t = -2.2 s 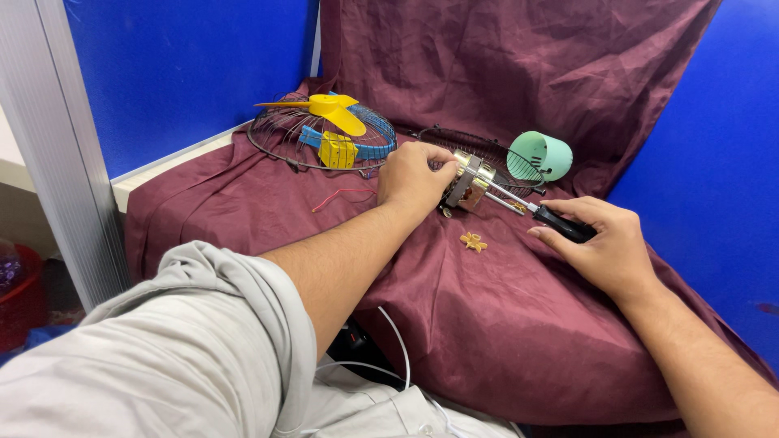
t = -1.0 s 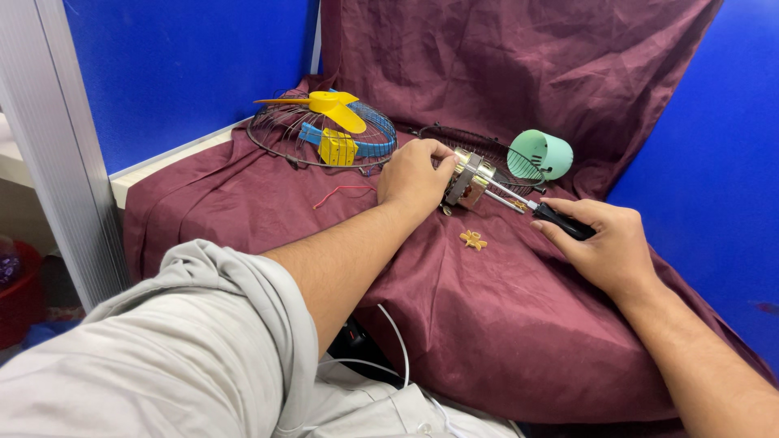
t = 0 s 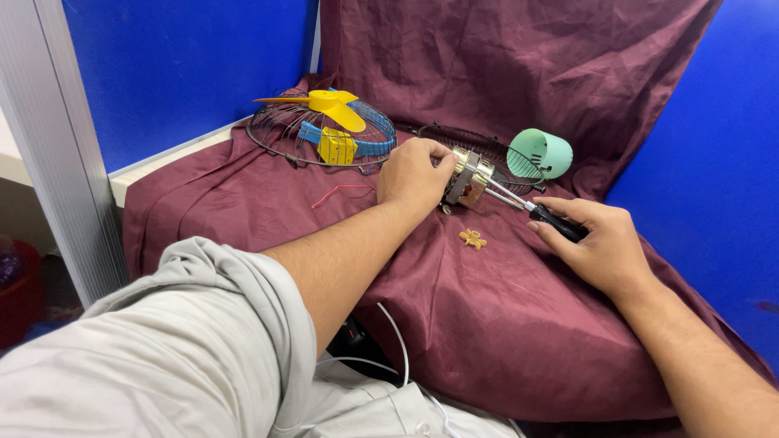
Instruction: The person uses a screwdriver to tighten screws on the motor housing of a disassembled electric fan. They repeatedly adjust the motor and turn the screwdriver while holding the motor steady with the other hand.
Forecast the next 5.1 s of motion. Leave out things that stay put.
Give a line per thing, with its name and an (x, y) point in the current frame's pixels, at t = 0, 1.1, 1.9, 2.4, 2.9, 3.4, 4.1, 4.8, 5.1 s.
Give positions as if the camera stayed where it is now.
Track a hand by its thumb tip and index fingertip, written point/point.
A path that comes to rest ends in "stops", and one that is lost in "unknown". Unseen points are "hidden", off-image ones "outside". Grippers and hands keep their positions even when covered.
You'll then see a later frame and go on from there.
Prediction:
right hand: (536, 226)/(539, 197) (534, 227)/(535, 201) (550, 215)/(549, 197) (545, 223)/(550, 195) (543, 224)/(546, 195) (542, 224)/(545, 195) (542, 223)/(541, 199) stops

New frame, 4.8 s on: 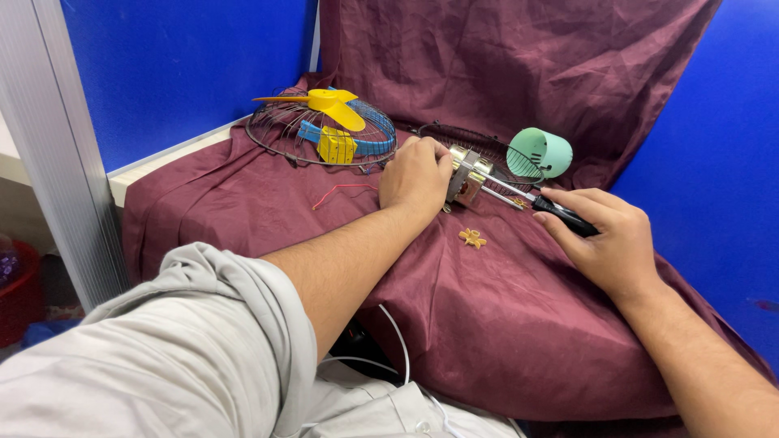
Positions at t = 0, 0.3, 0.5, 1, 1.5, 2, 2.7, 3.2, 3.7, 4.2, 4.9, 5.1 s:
right hand: (544, 216)/(549, 190) (544, 218)/(548, 194) (546, 218)/(549, 194) (541, 221)/(546, 197) (546, 219)/(543, 201) (546, 213)/(549, 197) (553, 212)/(557, 194) (559, 213)/(565, 197) (569, 210)/(578, 200) stops

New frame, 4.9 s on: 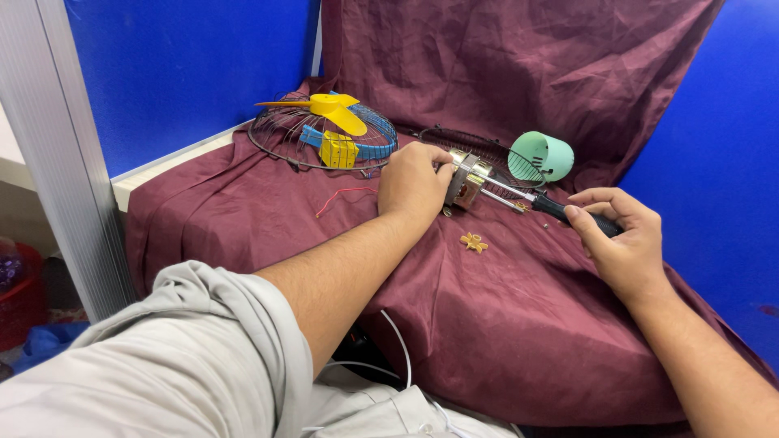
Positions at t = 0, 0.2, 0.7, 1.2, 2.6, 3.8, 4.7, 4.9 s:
right hand: (569, 213)/(573, 202) (568, 213)/(574, 205) (578, 203)/(574, 199) (587, 196)/(575, 199) (573, 214)/(579, 193) (581, 199)/(582, 196) (584, 204)/(588, 196) (585, 201)/(588, 187)

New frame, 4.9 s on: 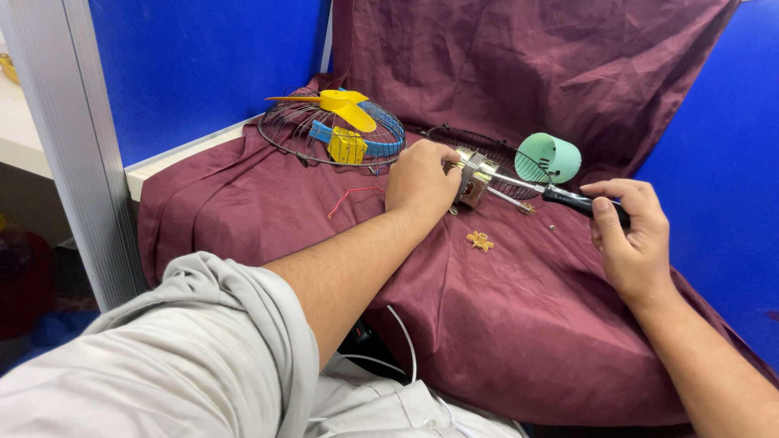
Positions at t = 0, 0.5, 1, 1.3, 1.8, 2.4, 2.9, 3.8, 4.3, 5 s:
right hand: (592, 203)/(596, 189) (591, 208)/(603, 192) (586, 210)/(605, 196) (589, 199)/(583, 196) (592, 198)/(589, 194) (586, 212)/(606, 191) (581, 214)/(597, 190) (589, 202)/(590, 193) (564, 213)/(579, 195) (584, 212)/(595, 193)

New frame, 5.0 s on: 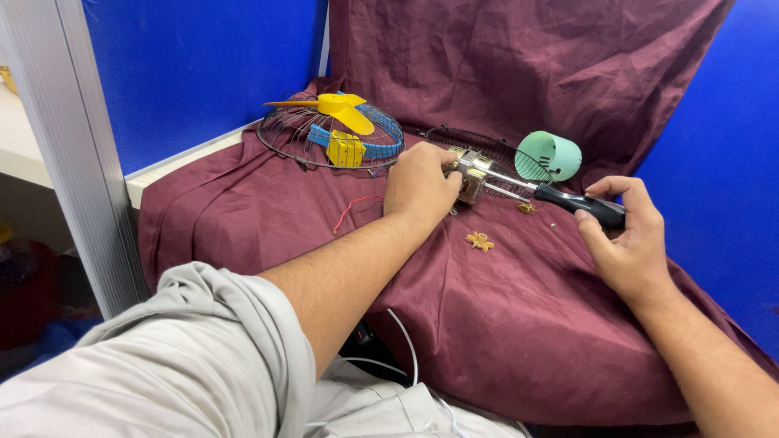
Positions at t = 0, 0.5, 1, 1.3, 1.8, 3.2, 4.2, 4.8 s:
right hand: (585, 210)/(595, 191) (581, 214)/(591, 194) (599, 198)/(596, 184) (601, 200)/(594, 190) (602, 206)/(597, 187) (600, 195)/(585, 183) (609, 192)/(601, 176) (613, 192)/(603, 175)

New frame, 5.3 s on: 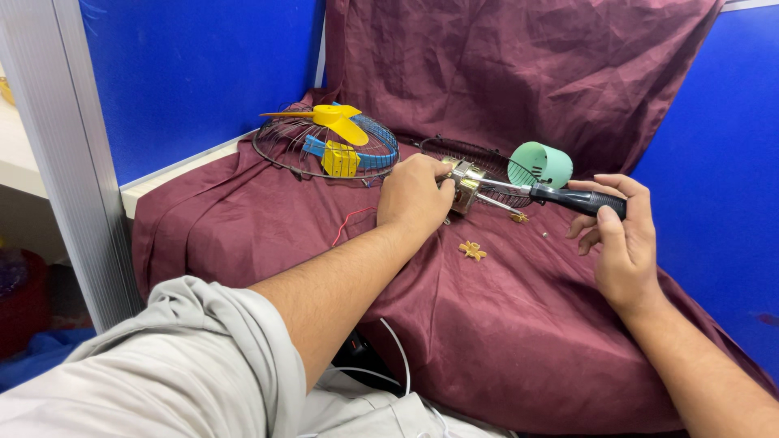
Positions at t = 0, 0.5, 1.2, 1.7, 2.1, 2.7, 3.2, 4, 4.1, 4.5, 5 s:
right hand: (607, 209)/(603, 186) (601, 205)/(594, 185) (600, 213)/(597, 189) (600, 210)/(598, 192) (597, 216)/(601, 193) (590, 212)/(587, 200) (585, 214)/(580, 200) (582, 214)/(579, 201) (583, 216)/(585, 197) (581, 214)/(585, 199) (578, 220)/(592, 198)

